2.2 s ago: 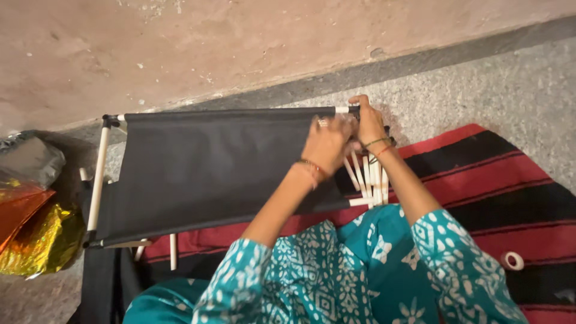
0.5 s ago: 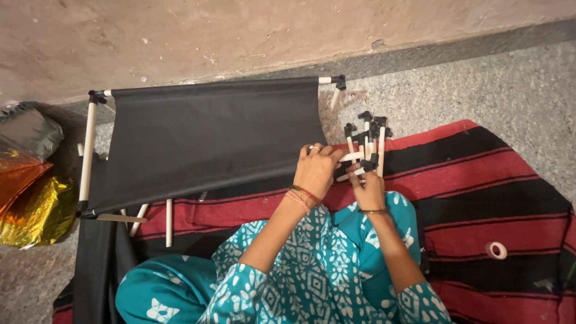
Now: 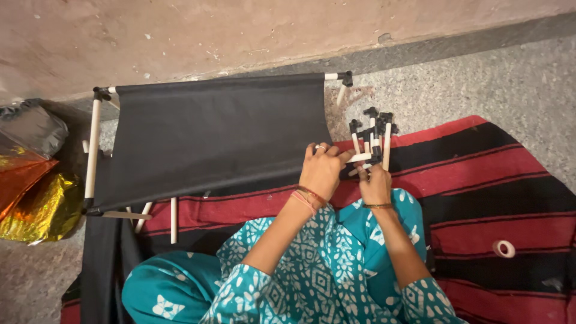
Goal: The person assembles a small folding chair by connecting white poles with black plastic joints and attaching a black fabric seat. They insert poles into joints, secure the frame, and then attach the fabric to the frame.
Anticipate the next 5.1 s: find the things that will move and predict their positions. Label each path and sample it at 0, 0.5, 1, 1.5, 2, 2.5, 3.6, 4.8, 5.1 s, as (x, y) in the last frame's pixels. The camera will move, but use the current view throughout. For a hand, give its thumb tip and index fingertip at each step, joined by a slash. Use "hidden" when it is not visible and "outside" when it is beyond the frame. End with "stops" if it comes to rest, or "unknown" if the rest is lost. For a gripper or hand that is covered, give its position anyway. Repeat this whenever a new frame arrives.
black fabric panel on pole frame: (216, 137) (219, 137) (216, 138) (216, 139) (220, 138) (216, 133) (216, 133) (228, 138) (228, 131)
plain white pole: hidden hidden hidden hidden hidden hidden (296, 191) (373, 107) (368, 98)
plain white pole: hidden hidden hidden hidden hidden hidden (287, 196) (278, 212) (278, 212)
left hand: (340, 164)/(353, 151) (339, 165)/(354, 151) (342, 168)/(354, 151) (345, 169)/(354, 155) (344, 167)/(353, 152) (257, 198)/(256, 190) (300, 236)/(303, 232) (371, 167)/(373, 150) (375, 172)/(376, 156)
right hand: (360, 166)/(360, 163) (367, 167)/(368, 165) (364, 168)/(366, 166) (378, 144)/(366, 142) (377, 141)/(368, 143) (395, 155)/(401, 150) (294, 214)/(290, 218) (391, 135)/(384, 125) (378, 119)/(371, 114)

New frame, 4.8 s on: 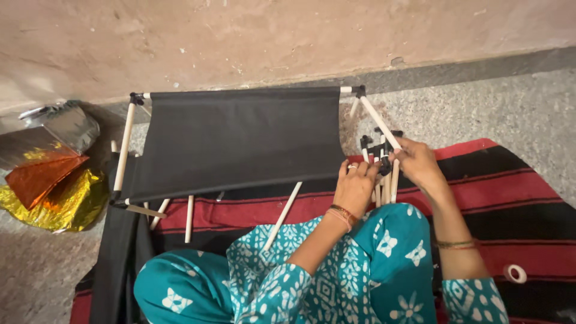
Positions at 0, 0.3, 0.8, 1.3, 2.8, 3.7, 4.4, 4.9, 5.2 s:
black fabric panel on pole frame: (243, 141) (243, 135) (241, 136) (240, 136) (241, 134) (241, 125) (248, 125) (256, 113) (258, 112)
white pole with black joint: hidden hidden hidden hidden hidden hidden (374, 181) (369, 165) (374, 164)
plain white pole: (381, 123) (377, 115) (373, 120) (373, 119) (373, 119) (375, 112) (368, 110) (372, 92) (375, 91)
left hand: (376, 179)/(378, 163) (379, 183)/(381, 169) (381, 184)/(382, 173) (377, 183)/(382, 173) (389, 186)/(379, 171) (381, 181)/(378, 172) (223, 163)/(211, 150) (153, 164)/(108, 164) (155, 165)/(124, 157)
right hand: (397, 150)/(391, 141) (385, 135)/(379, 130) (377, 129)/(368, 126) (378, 131)/(369, 126) (379, 111)/(365, 116) (377, 106)/(371, 116) (382, 145)/(382, 139) (389, 124)/(384, 124) (394, 114)/(383, 120)

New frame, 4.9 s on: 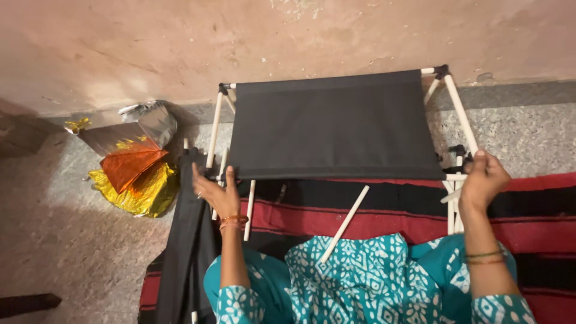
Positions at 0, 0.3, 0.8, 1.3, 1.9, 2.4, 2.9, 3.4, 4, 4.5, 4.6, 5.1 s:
black fabric panel on pole frame: (331, 128) (333, 127) (325, 125) (324, 131) (325, 131) (323, 136) (327, 142) (328, 144) (329, 138) stops
white pole with black joint: (453, 195) (457, 196) (447, 194) (453, 196) (453, 195) (458, 199) (458, 206) (458, 214) (453, 210) (469, 208) stops
plain white pole: (461, 115) (465, 115) (457, 113) (459, 113) (461, 113) (467, 134) (469, 132) (471, 131) (466, 121) (477, 132) stops
plain white pole: (345, 224) (345, 224) (345, 224) (345, 224) (345, 224) (345, 224) (345, 224) (345, 224) (345, 224) (345, 224) (341, 234) (371, 226)
left hand: (231, 169)/(193, 165) (231, 169)/(205, 159) (230, 168)/(201, 160) (232, 173)/(204, 163) (231, 172)/(210, 162) (225, 184)/(214, 168) (224, 185)/(219, 172) (226, 183)/(211, 168) (235, 180)/(194, 176) (242, 190)/(233, 183) (255, 195)/(253, 188) (265, 200)/(261, 202)
right hand: (478, 152)/(471, 151) (486, 142)/(471, 147) (484, 143)/(469, 149) (476, 151)/(462, 154) (476, 149)/(463, 154) (454, 73)/(452, 89) (456, 71)/(447, 83) (459, 80)/(452, 89) (468, 144)/(477, 132) (342, 235)/(334, 228) (342, 250)/(332, 242) (371, 239)/(365, 232)

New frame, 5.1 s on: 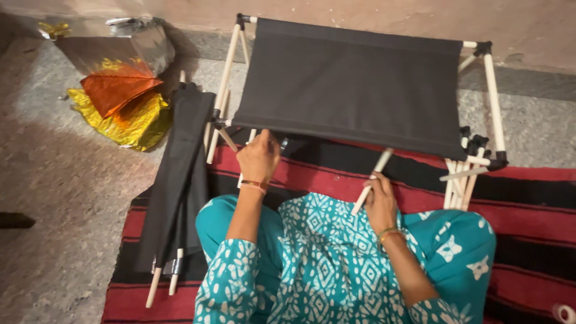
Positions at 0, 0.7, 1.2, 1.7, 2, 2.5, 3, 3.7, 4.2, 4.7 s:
plain white pole: (248, 151) (259, 154) (324, 169) stops
white pole with black joint: hidden hidden hidden hidden hidden (485, 184) outside outside outside outside
left hand: (274, 139)/(269, 141) (263, 159)/(253, 151) (303, 177)/(300, 163) (304, 167)/(300, 159) (303, 167)/(298, 159) (302, 168)/(299, 160) (307, 167)/(303, 160) stops
right hand: (371, 192)/(367, 185) (365, 195)/(366, 184) (485, 175)/(497, 169) (490, 168)/(486, 164) (462, 188)/(475, 177) (475, 191)/(479, 188) (530, 181)/(535, 177) (512, 161)/(536, 171) (510, 161)/(534, 164) (522, 159)/(530, 164)

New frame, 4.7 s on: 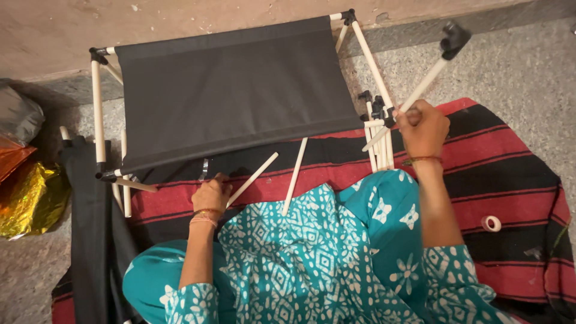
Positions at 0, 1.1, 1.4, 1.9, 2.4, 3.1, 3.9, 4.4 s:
white pole with black joint: (427, 82) (425, 88) (411, 101) stops
white pole with black joint: hidden hidden hidden (412, 74) outside outside outside outside
left hand: (231, 186)/(226, 179) (234, 186)/(226, 178) (232, 187)/(225, 180) (231, 186)/(225, 181) (234, 177)/(229, 174) (227, 154)/(221, 136) (224, 152)/(220, 136) (220, 157)/(216, 136)
right hand: (397, 111)/(405, 113) (404, 126)/(412, 115) (382, 136)/(391, 131) (410, 75)/(419, 72) outside outside outside (395, 107)/(398, 103)

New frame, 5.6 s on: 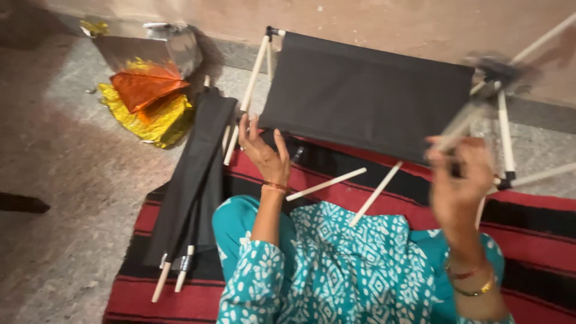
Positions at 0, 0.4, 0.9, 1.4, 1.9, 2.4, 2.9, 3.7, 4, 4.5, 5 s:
white pole with black joint: (466, 117) (282, 81) (231, 85) (223, 94) (227, 92) (226, 90) (227, 92) (230, 96) stops
left hand: (276, 130)/(252, 116) (271, 123)/(230, 117) (270, 126)/(231, 117) (270, 128)/(231, 118) (265, 128)/(232, 120) (268, 126)/(230, 119) (267, 128)/(230, 119) (270, 128)/(235, 120) (275, 125)/(235, 118) (280, 127)/(239, 119) (283, 131)/(255, 115)
right hand: (431, 150)/(434, 147) (285, 113)/(283, 105) (242, 111)/(237, 104) (239, 116)/(236, 106) (232, 121)/(240, 111) (236, 121)/(231, 113) (238, 122)/(231, 115) (348, 198)/(345, 184) (499, 233)/(500, 226) (480, 222)/(490, 217) (482, 215)/(483, 217)

